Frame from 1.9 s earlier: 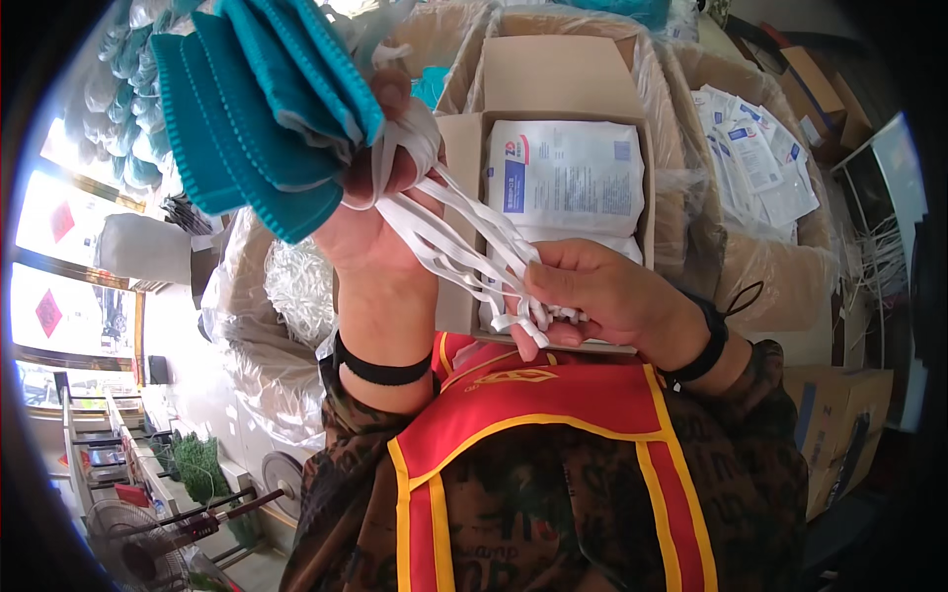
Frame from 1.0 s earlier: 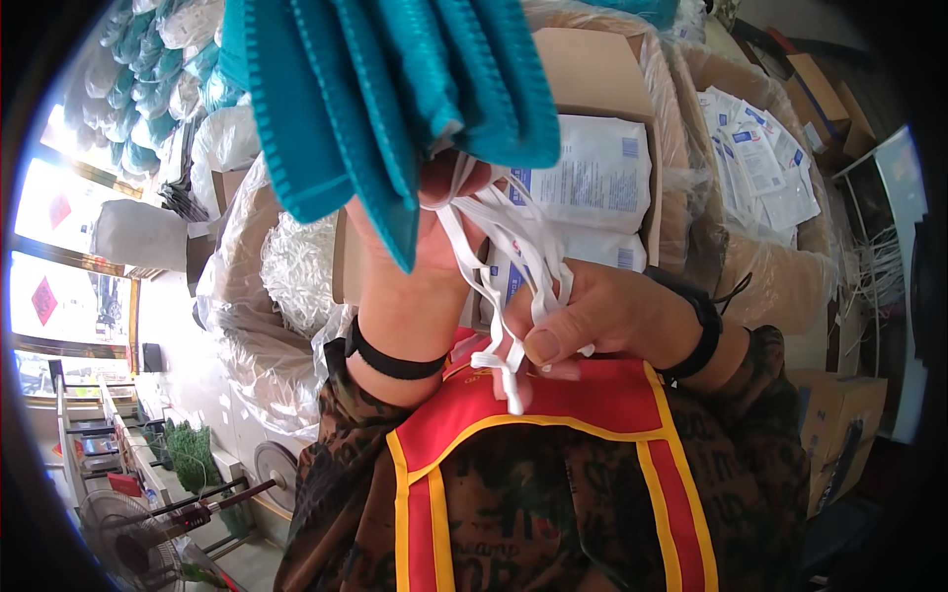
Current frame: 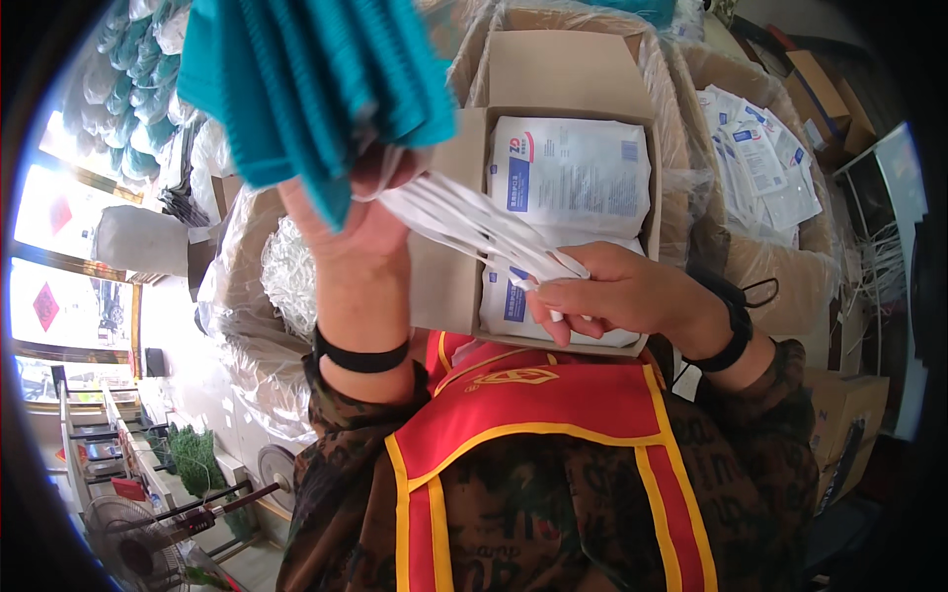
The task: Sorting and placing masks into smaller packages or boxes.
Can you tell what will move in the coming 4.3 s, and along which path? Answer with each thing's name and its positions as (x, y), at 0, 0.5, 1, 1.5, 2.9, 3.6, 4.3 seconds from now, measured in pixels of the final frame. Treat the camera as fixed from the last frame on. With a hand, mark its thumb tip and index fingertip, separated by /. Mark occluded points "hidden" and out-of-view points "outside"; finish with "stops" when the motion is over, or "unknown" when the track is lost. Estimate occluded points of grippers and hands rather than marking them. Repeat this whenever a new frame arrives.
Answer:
stack of teal masks: (311, 89) (389, 86) (443, 230) (449, 328) (520, 366) (403, 237) (409, 208)
bunch of white elastic straps: (481, 229) (485, 238) (518, 285) (541, 318) (513, 318) (543, 299) (348, 206)
left hand: (285, 113)/(339, 57) (383, 178)/(380, 82) (384, 238)/(390, 184) (398, 316)/(399, 275) (458, 328)/(481, 307) (352, 234)/(373, 192) (386, 207)/(368, 162)
right hand: (542, 302)/(547, 327) (535, 296)/(538, 339) (606, 285)/(609, 326) (674, 374)/(683, 382) (566, 317)/(557, 274) (708, 409)/(713, 406) (773, 377)/(770, 373)

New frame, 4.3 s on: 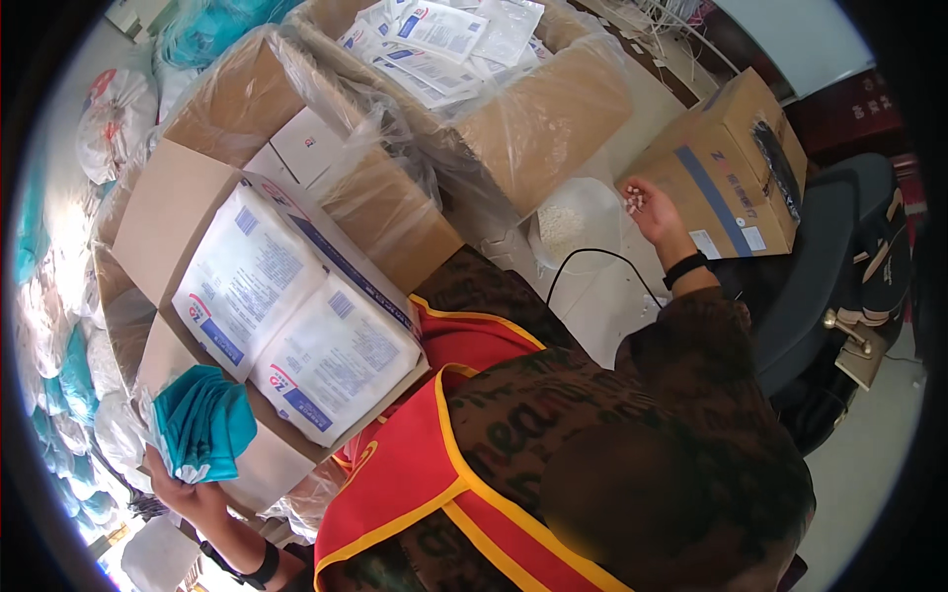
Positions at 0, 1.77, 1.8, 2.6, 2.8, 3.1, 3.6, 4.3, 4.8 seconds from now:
stack of teal masks: (203, 422) (175, 335) (175, 345) (252, 420) (343, 478) (336, 514) (323, 525) (169, 432) (175, 385)
bunch of white elastic straps: (178, 466) (253, 420) (256, 431) (307, 447) (388, 541) (385, 558) (380, 562) (300, 322) (275, 409)
left hand: (190, 445)/(158, 423) (196, 406)/(163, 388) (192, 410)/(163, 391) (291, 417)/(250, 400) (351, 476)/(322, 456) (348, 556)/(330, 572) (343, 567)/(319, 582) (206, 480)/(179, 476) (190, 431)/(170, 421)
right hand: (637, 180)/(631, 180) (133, 294)/(146, 288) (134, 303)/(147, 298) (284, 478)/(269, 470) outside/(376, 569) outside/(520, 583) outside/(553, 580) (263, 321)/(279, 326) (293, 457)/(290, 434)

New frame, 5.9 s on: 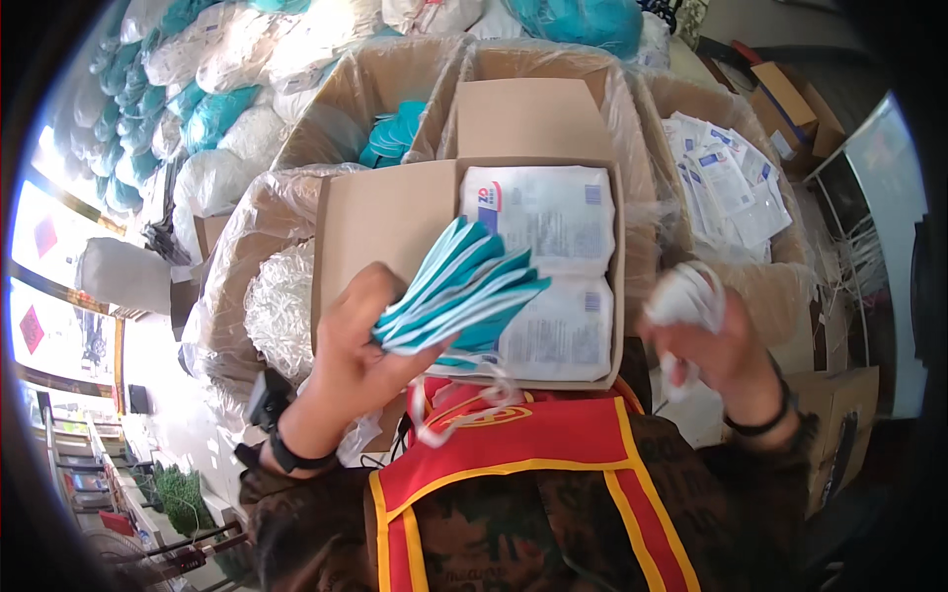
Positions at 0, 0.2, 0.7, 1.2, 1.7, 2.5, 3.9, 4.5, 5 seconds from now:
stack of teal masks: (459, 293) (539, 280) (567, 278) (522, 249) (590, 338) (380, 307) (383, 348) (318, 88) (384, 139)
bunch of white elastic straps: (684, 303) (614, 267) (644, 274) (560, 326) (547, 447) (719, 357) (755, 372) (636, 332) (517, 305)
left hand: (441, 332)/(411, 321) (525, 336)/(504, 299) (506, 316)/(541, 305) (483, 282)/(499, 269) (535, 425)/(550, 369) (329, 357)/(340, 327) (365, 389)/(359, 358) (280, 115)/(286, 121) (490, 327)/(502, 268)
right hand: (658, 339)/(652, 317) (581, 338)/(561, 250) (609, 296)/(573, 235) (585, 311)/(550, 324) (561, 504)/(552, 476) (729, 344)/(699, 319) (741, 399)/(710, 373) (633, 319)/(603, 294) (489, 345)/(464, 316)

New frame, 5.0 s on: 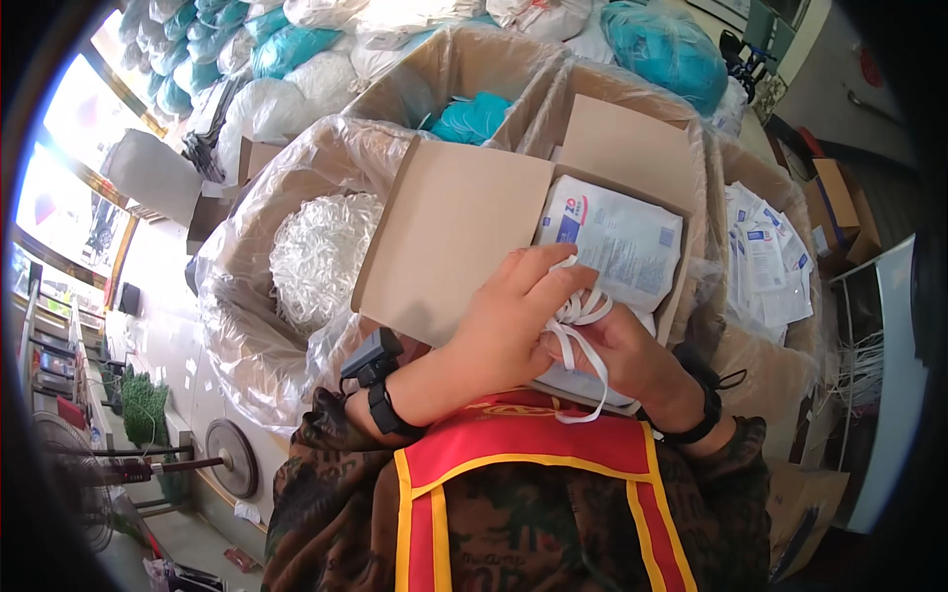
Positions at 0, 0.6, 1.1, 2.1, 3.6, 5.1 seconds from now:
bunch of white elastic straps: (578, 314) (332, 248) hidden hidden hidden hidden
white printed mask packet: (615, 237) (615, 237) (603, 250) (613, 298) (623, 282) (665, 299)
left hand: (552, 327)/(586, 275) (308, 250)/(312, 212) (567, 318)/(580, 297) (576, 270)/(561, 261) (537, 250)/(540, 237) (535, 232)/(535, 249)
right hand: (554, 342)/(536, 309) (627, 276)/(622, 244) (608, 239)/(617, 205) (637, 291)/(640, 271) (635, 346)/(637, 337) (592, 379)/(594, 374)

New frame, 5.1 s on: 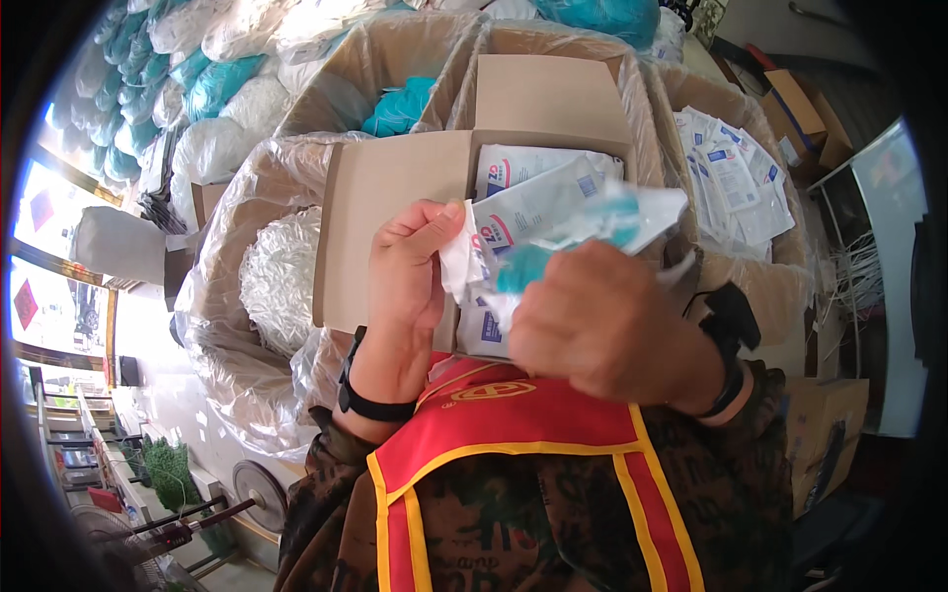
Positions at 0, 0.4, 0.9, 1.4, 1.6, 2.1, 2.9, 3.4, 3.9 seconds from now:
white printed mask packet: (592, 244) (539, 328) (624, 346) (655, 222) (595, 241) (600, 245) (630, 252) (785, 164) (756, 169)
white printed mask packet: (533, 207) (540, 218) (540, 218) (540, 218) (540, 218) (540, 218) (540, 218) (540, 218) (550, 253)
teal folded mask: (533, 263) (546, 319) (539, 289) (534, 264) (547, 254) (563, 262) (569, 279) (425, 180) (376, 250)
left hand: (457, 205)/(462, 223) (457, 219)/(453, 215) (537, 358)/(543, 294) (486, 295)/(503, 254) (508, 278)/(500, 241) (515, 287)/(510, 251) (521, 299)/(540, 276) (374, 206)/(351, 167) (302, 267)/(277, 185)
right hand: (547, 346)/(544, 341) (579, 347)/(583, 343) (550, 308)/(545, 293) (593, 262)/(586, 228) (643, 275)/(636, 257) (653, 276)/(650, 263) (680, 275)/(671, 264) (797, 228)/(794, 219) (591, 233)/(584, 197)

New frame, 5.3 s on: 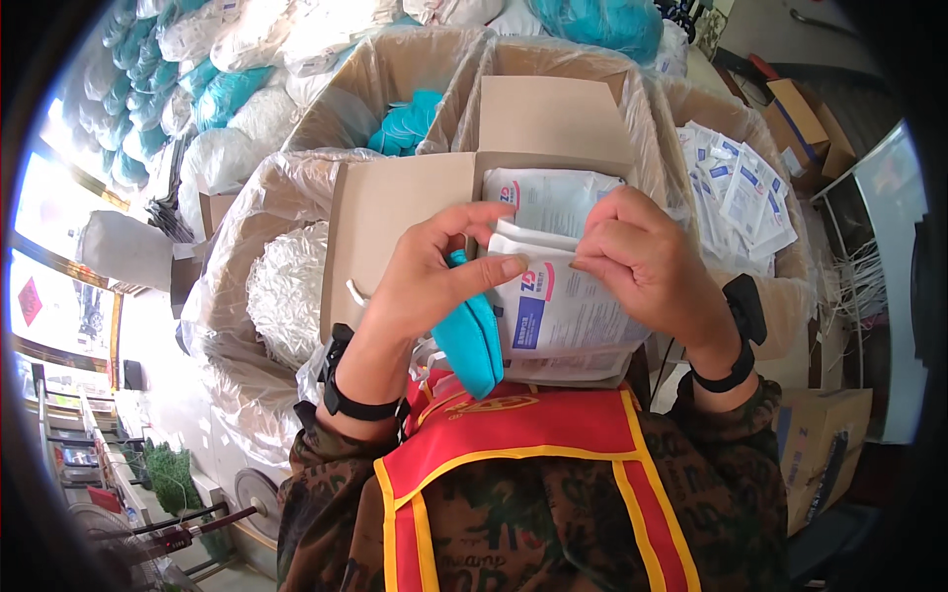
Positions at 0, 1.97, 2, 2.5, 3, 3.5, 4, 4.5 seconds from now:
white printed mask packet: (560, 293) (546, 323) (549, 327) (578, 292) (545, 355) (607, 275) (772, 216) (764, 238)
teal folded mask: (468, 337) (498, 356) (498, 352) (429, 306) (471, 408) (462, 363) (458, 309) (464, 313)
teal folded mask: hidden hidden hidden (580, 261) (548, 259) (522, 257) (516, 198) (470, 295)
left hand: (509, 270)/(499, 206) (504, 247)/(503, 255) (501, 241)/(499, 252) (451, 220)/(448, 195) (536, 353)/(556, 299) (495, 287)/(490, 259) (467, 205)/(453, 174) (404, 191)/(439, 235)
right hand: (584, 263)/(598, 257) (553, 304)/(554, 297) (554, 315)/(554, 306) (611, 274)/(615, 269) (552, 337)/(561, 328) (685, 287)/(689, 271) (806, 219)/(810, 202) (506, 342)/(513, 313)

